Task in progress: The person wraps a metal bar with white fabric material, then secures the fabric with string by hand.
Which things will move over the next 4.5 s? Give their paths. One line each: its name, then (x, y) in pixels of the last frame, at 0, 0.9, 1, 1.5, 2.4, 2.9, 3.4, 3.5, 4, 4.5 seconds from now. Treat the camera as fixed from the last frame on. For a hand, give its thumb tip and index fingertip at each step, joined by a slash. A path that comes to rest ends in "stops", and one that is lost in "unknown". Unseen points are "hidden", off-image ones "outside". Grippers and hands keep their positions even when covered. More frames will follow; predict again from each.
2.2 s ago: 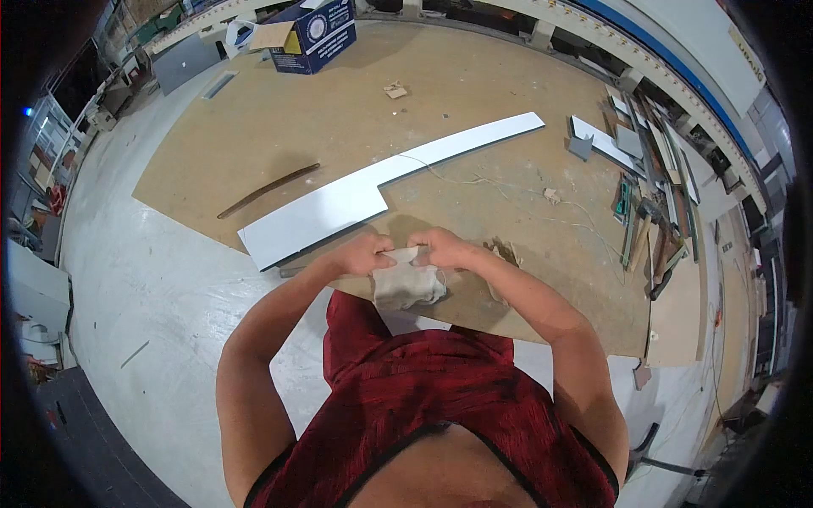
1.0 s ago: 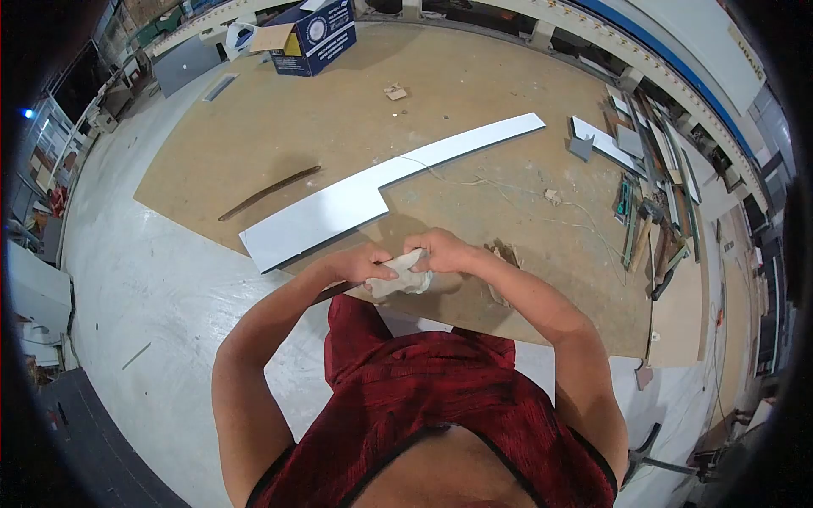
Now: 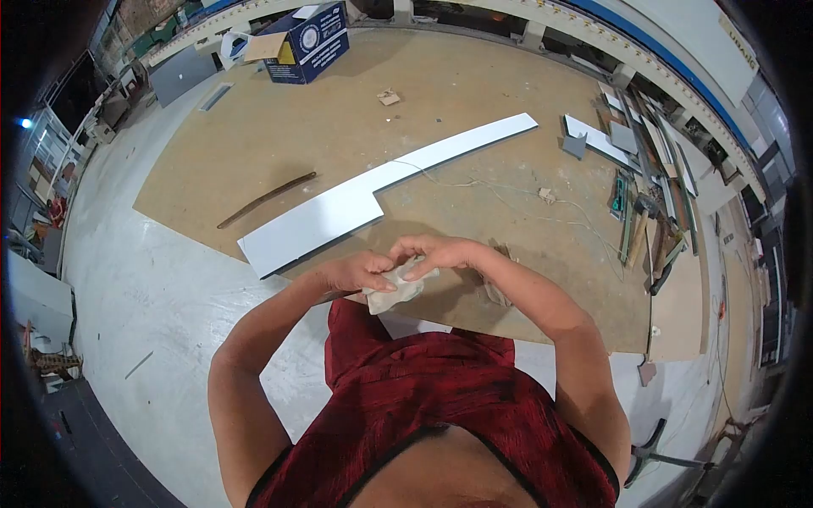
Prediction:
flat metal bar: (343, 293) (348, 296) (345, 296) (315, 279) (368, 196) (371, 188) (358, 187) (357, 187) (362, 191) (347, 188)
white fabric: (394, 287) (388, 288) (384, 290) (397, 279) (397, 241) (389, 233) (366, 242) (365, 243) (371, 250) (351, 245)
thin beige string: (514, 192) (514, 192) (514, 192) (514, 192) (514, 192) (514, 192) (514, 192) (508, 187) (486, 226) (490, 238)
left hand: (393, 288)/(390, 289) (383, 297)/(387, 292) (384, 299)/(389, 293) (392, 294)/(392, 277) (388, 231)/(395, 228) (384, 233)/(390, 230) (358, 227)/(364, 224) (357, 227)/(364, 225) (361, 233)/(373, 223) (344, 228)/(354, 222)
right hand: (406, 277)/(398, 266) (408, 283)/(396, 271) (412, 283)/(394, 271) (413, 292)/(397, 271) (397, 255)/(393, 250) (388, 250)/(386, 244) (433, 184)/(437, 178) (435, 182)/(439, 177) (405, 221)/(402, 218) (420, 261)/(417, 254)

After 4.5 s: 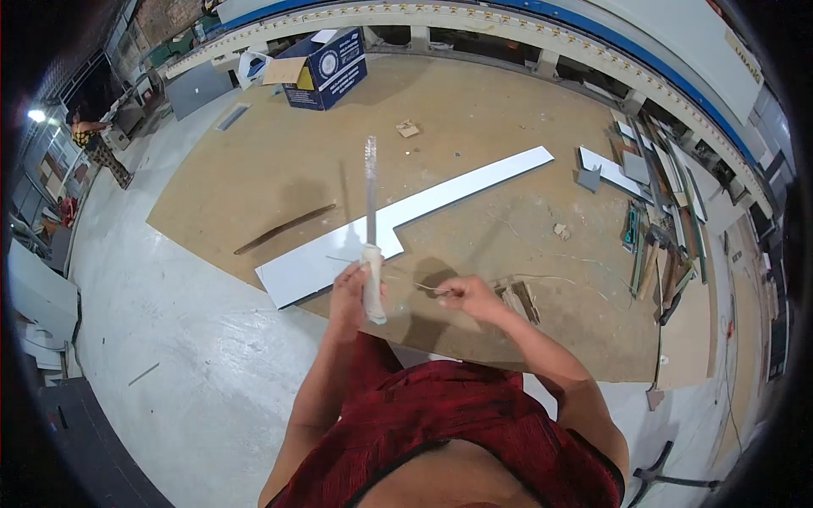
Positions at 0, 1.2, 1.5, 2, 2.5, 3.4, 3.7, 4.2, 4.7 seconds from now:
flat metal bar: (371, 229) (441, 253) (414, 242) (422, 249) (439, 250) (442, 247) (413, 228) (474, 272) (485, 297)
white fabric: (373, 284) (417, 311) (399, 298) (408, 305) (414, 303) (410, 295) (396, 283) (419, 316) (425, 323)
thin beige string: (508, 278) (506, 286) (508, 291) (517, 285) (511, 282) (518, 283) (458, 275) (489, 295) (445, 288)
left hand: (367, 268)/(377, 261) (417, 293)/(418, 282) (395, 278)/(401, 277) (403, 285)/(415, 282) (417, 284)/(421, 282) (416, 278)/(417, 279) (396, 267)/(401, 262) (423, 299)/(431, 297) (441, 309)/(449, 307)
right hand: (440, 301)/(437, 293) (433, 292)/(424, 287) (443, 294)/(440, 289) (459, 282)/(454, 282) (451, 302)/(446, 301) (441, 278)/(436, 275) (486, 266)/(473, 278) (473, 241)/(466, 256) (442, 243)/(435, 262)

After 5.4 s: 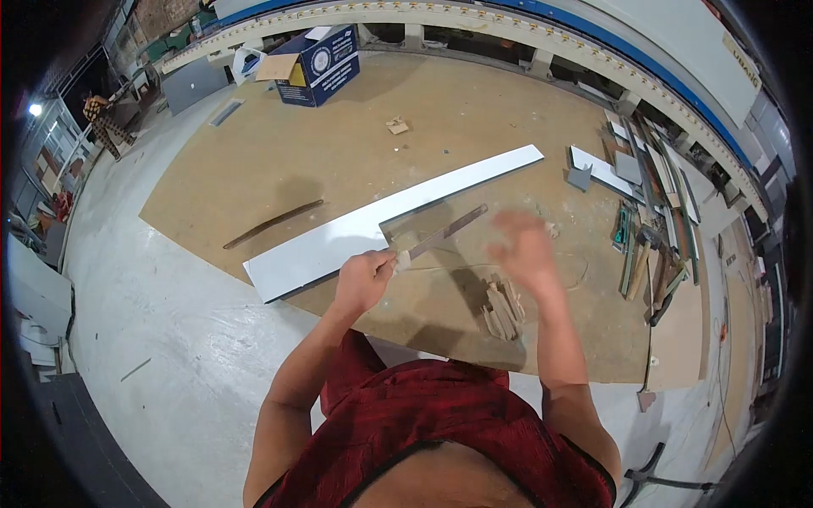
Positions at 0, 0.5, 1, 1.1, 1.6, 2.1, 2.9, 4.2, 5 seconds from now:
flat metal bar: (424, 246) (442, 290) (437, 265) (439, 270) (409, 225) (405, 210) (395, 249) (418, 207) (458, 335)
white fabric: (396, 263) (411, 297) (408, 270) (407, 274) (383, 246) (373, 267) (382, 273) (383, 254) (413, 324)
thin beige string: (457, 267) (423, 281) (414, 252) (418, 265) (421, 266) (430, 254) (418, 291) (508, 282) (429, 280)
left hand: (390, 264)/(390, 254) (403, 298)/(411, 285) (400, 274)/(408, 261) (401, 277)/(411, 265) (377, 242)/(379, 232) (374, 245)/(386, 247) (391, 260)/(395, 258) (390, 232)/(391, 234) (404, 325)/(416, 315)
right hand: (499, 244)/(501, 226) (429, 287)/(411, 283) (420, 258)/(404, 246) (424, 273)/(406, 263) (425, 248)/(435, 245) (450, 257)/(449, 270) (427, 267)/(431, 265) (414, 267)/(413, 260) (440, 279)/(448, 275)

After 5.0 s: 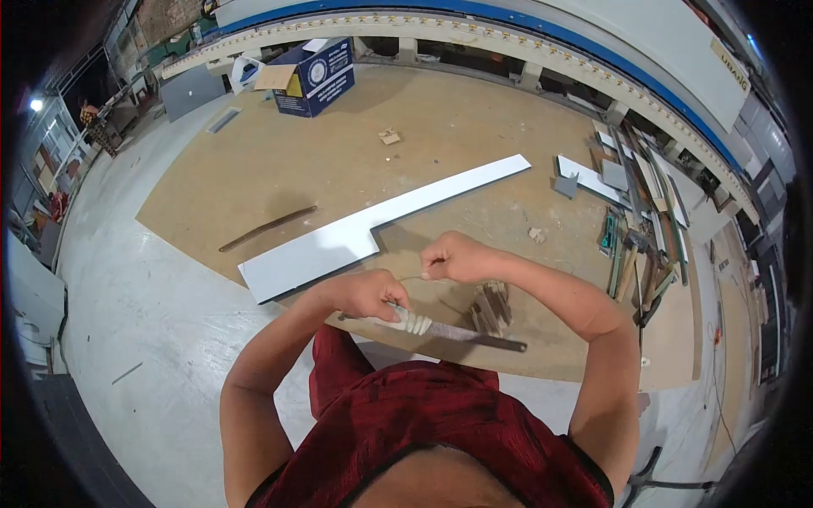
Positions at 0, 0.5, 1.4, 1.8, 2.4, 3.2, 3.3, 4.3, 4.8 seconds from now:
flat metal bar: (445, 330) (438, 244) (391, 214) (399, 213) (394, 214) (337, 224) (329, 230) (317, 230) (319, 231)
white fabric: (401, 320) (378, 285) (368, 266) (389, 265) (406, 260) (388, 247) (387, 239) (370, 249) (374, 260)
thin beige string: (417, 277) (406, 264) (407, 265) (451, 272) (455, 267) (461, 248) (404, 268) (423, 253) (408, 252)
left hand: (392, 320)/(404, 311) (390, 274)/(397, 264) (368, 248)/(372, 242) (389, 249)/(384, 244) (398, 247)/(392, 249) (375, 233)/(372, 239) (362, 228)/(360, 234) (339, 231)/(342, 234) (354, 241)/(350, 246)
right hand: (427, 276)/(435, 273) (412, 268)/(418, 266) (408, 277)/(399, 271) (397, 295)/(395, 263) (414, 295)/(407, 259) (426, 273)/(412, 254) (419, 283)/(411, 271) (432, 255)/(431, 254) (408, 268)/(409, 272)

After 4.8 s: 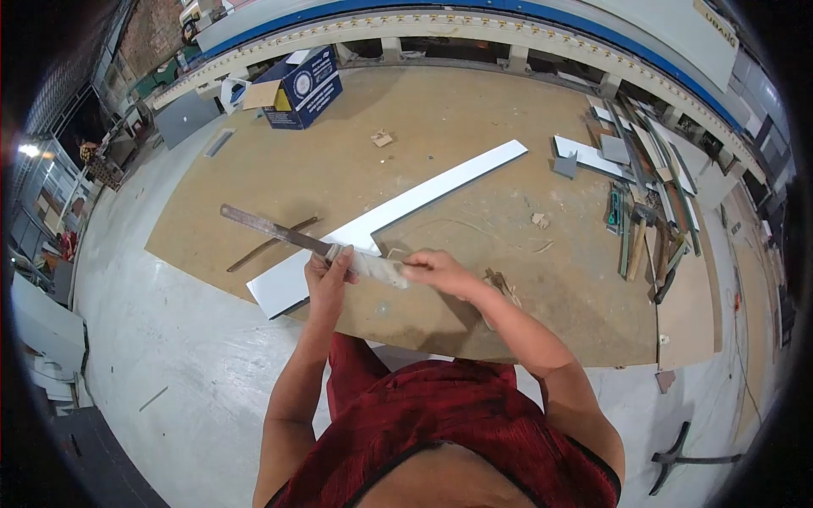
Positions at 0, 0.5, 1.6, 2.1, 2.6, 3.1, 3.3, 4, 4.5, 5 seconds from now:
flat metal bar: (313, 244) (317, 246) (327, 233) (319, 236) (327, 234) (325, 239) (327, 237) (336, 242) (315, 240) (348, 239)
white fabric: (370, 265) (372, 273) (374, 271) (367, 272) (364, 276) (372, 268) (367, 273) (380, 273) (367, 257) (387, 279)
thin beige string: (404, 254) (445, 258) (458, 258) (423, 264) (412, 257) (411, 282) (413, 263) (415, 272) (440, 286) (414, 269)
left hand: (347, 249)/(345, 255) (340, 252)/(343, 248) (349, 244)/(354, 247) (334, 239)/(340, 243) (347, 245)/(346, 248) (335, 236)/(342, 238) (346, 244)/(348, 246) (350, 243)/(354, 244) (338, 241)/(342, 242) (360, 244)/(367, 246)
right hand: (406, 270)/(407, 273) (404, 274)/(398, 284) (396, 286)/(391, 291) (435, 258)/(431, 261) (427, 258)/(437, 257) (409, 279)/(412, 285) (420, 255)/(428, 256) (408, 276)/(416, 278) (398, 295)/(394, 284) (422, 270)/(423, 274)

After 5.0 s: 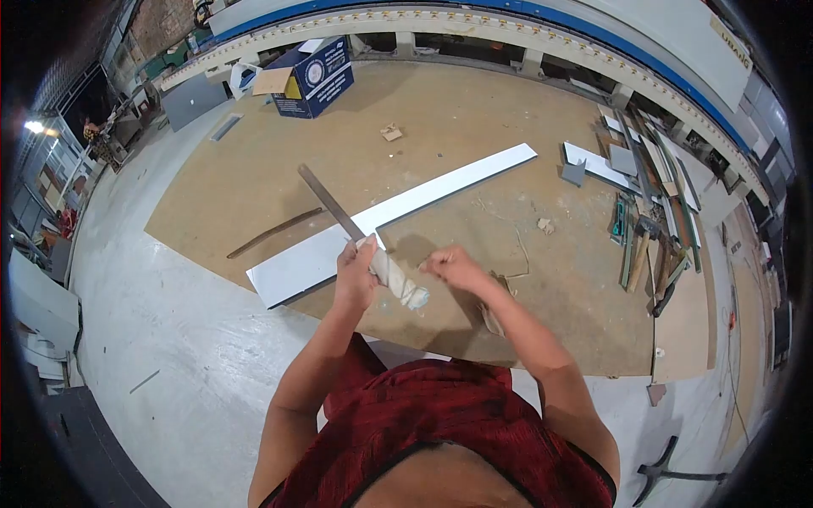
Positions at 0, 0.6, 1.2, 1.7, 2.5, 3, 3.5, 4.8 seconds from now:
flat metal bar: (356, 232) (339, 235) (335, 231) (360, 238) (350, 231) (339, 234) (354, 231) (348, 238)
white fabric: (393, 276) (391, 260) (386, 252) (397, 283) (391, 274) (391, 259) (383, 249) (404, 254)
thin beige string: (419, 267) (457, 287) (436, 282) (417, 249) (412, 250) (438, 259) (441, 241) (385, 279)
left hand: (368, 238)/(374, 241) (355, 233)/(361, 237) (355, 229)/(361, 234) (382, 252)/(383, 258) (375, 244)/(376, 249) (353, 232)/(360, 238) (378, 238)/(378, 239) (366, 235)/(371, 240)
right hand: (427, 268)/(428, 272) (402, 295)/(397, 294) (394, 303)/(395, 299) (425, 249)/(425, 248) (420, 250)/(425, 250) (403, 289)/(402, 289) (394, 264)/(403, 263) (390, 297)/(389, 300)

